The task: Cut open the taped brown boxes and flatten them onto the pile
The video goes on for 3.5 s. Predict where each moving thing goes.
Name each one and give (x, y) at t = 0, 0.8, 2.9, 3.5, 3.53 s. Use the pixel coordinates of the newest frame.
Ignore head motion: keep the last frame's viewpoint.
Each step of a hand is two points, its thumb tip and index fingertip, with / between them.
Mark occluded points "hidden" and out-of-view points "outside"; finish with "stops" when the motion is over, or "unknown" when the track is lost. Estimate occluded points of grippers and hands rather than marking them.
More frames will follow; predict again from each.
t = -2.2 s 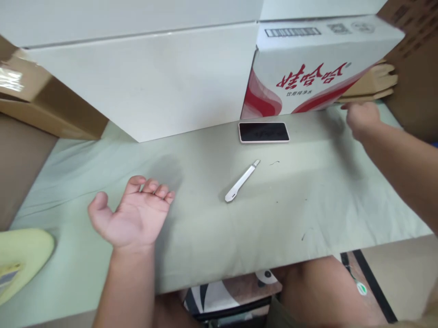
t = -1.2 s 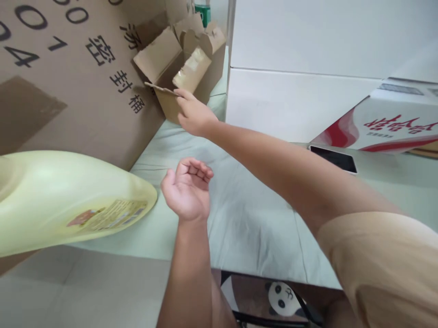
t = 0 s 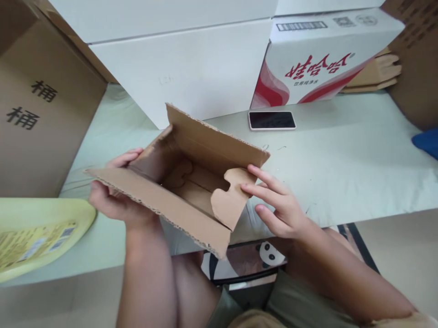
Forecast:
small brown cardboard box with shiny tape: (188, 178) (197, 188) (202, 179) (201, 184) (201, 185)
right hand: (257, 206)/(240, 190) (249, 223)/(242, 208) (245, 223)/(233, 192) (246, 225)/(233, 196) (249, 224)/(234, 197)

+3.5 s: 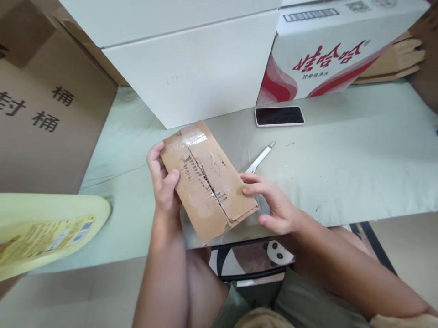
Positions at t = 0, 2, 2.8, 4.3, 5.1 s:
small brown cardboard box with shiny tape: (208, 180) hidden (244, 190) (249, 189) (249, 189)
white utility knife: (259, 159) (270, 178) (271, 178) (261, 144) hidden
right hand: (257, 219)/(242, 193) (267, 182)/(255, 180) (267, 183)/(260, 179) (261, 167)/(257, 163) unknown

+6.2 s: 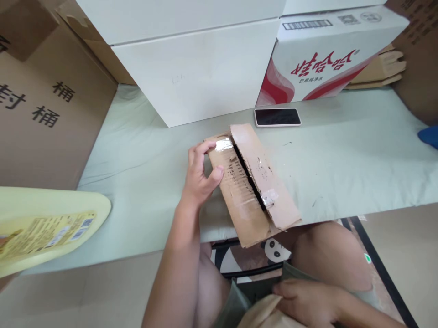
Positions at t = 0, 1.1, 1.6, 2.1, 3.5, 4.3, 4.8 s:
small brown cardboard box with shiny tape: (252, 185) (221, 178) (221, 178) (221, 178) (241, 189) (220, 154) (210, 153)

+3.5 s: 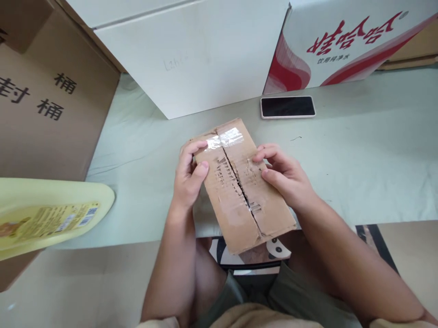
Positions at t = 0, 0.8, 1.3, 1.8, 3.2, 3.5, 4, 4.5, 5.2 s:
small brown cardboard box with shiny tape: (241, 186) (221, 148) (211, 147) (198, 144) (221, 145) (220, 144) (224, 145) (220, 169) (218, 177)
white utility knife: (263, 161) (263, 161) (263, 161) (263, 161) (290, 170) (287, 153) (307, 141) (319, 137) (274, 148)
left hand: (208, 164)/(205, 146) (162, 151)/(178, 154) (173, 159)/(176, 156) (156, 159)/(157, 159) (160, 157)/(179, 156) (166, 155)/(180, 157) unknown
right hand: (257, 172)/(252, 163) (272, 159)/(270, 145) (254, 170)/(257, 140) (258, 164)/(259, 150) (272, 176)/(267, 185) (268, 155)/(268, 162) (281, 141)/(287, 152) (286, 148)/(288, 152) (263, 161)/(270, 161)

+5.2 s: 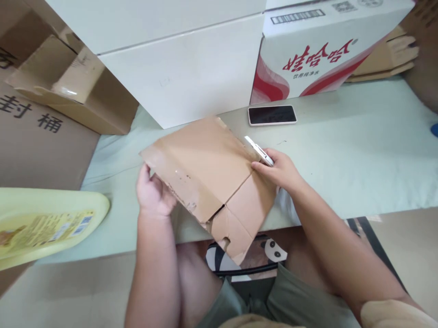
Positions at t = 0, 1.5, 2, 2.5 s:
small brown cardboard box with shiny tape: (212, 182) (212, 173) stops
white utility knife: (260, 152) (268, 159) stops
left hand: (158, 157)/(172, 160) (179, 175)/(173, 168) (179, 175)/(172, 168) (176, 176)/(171, 168)

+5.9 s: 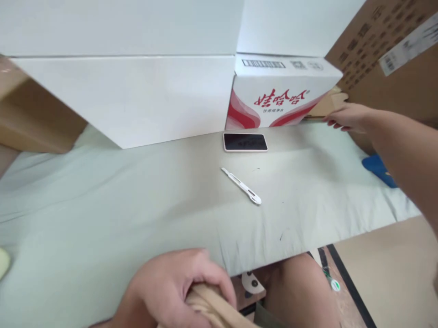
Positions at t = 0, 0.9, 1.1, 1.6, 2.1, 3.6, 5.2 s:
small brown cardboard box with notched flaps: hidden outside outside (161, 202) (178, 212) (170, 233) (174, 231)
right hand: (321, 108)/(316, 112) (15, 137)/(9, 137) (111, 153)/(107, 150) (241, 229)/(231, 233) (242, 236)/(253, 242) (241, 221)/(225, 189) (233, 199)/(228, 185)

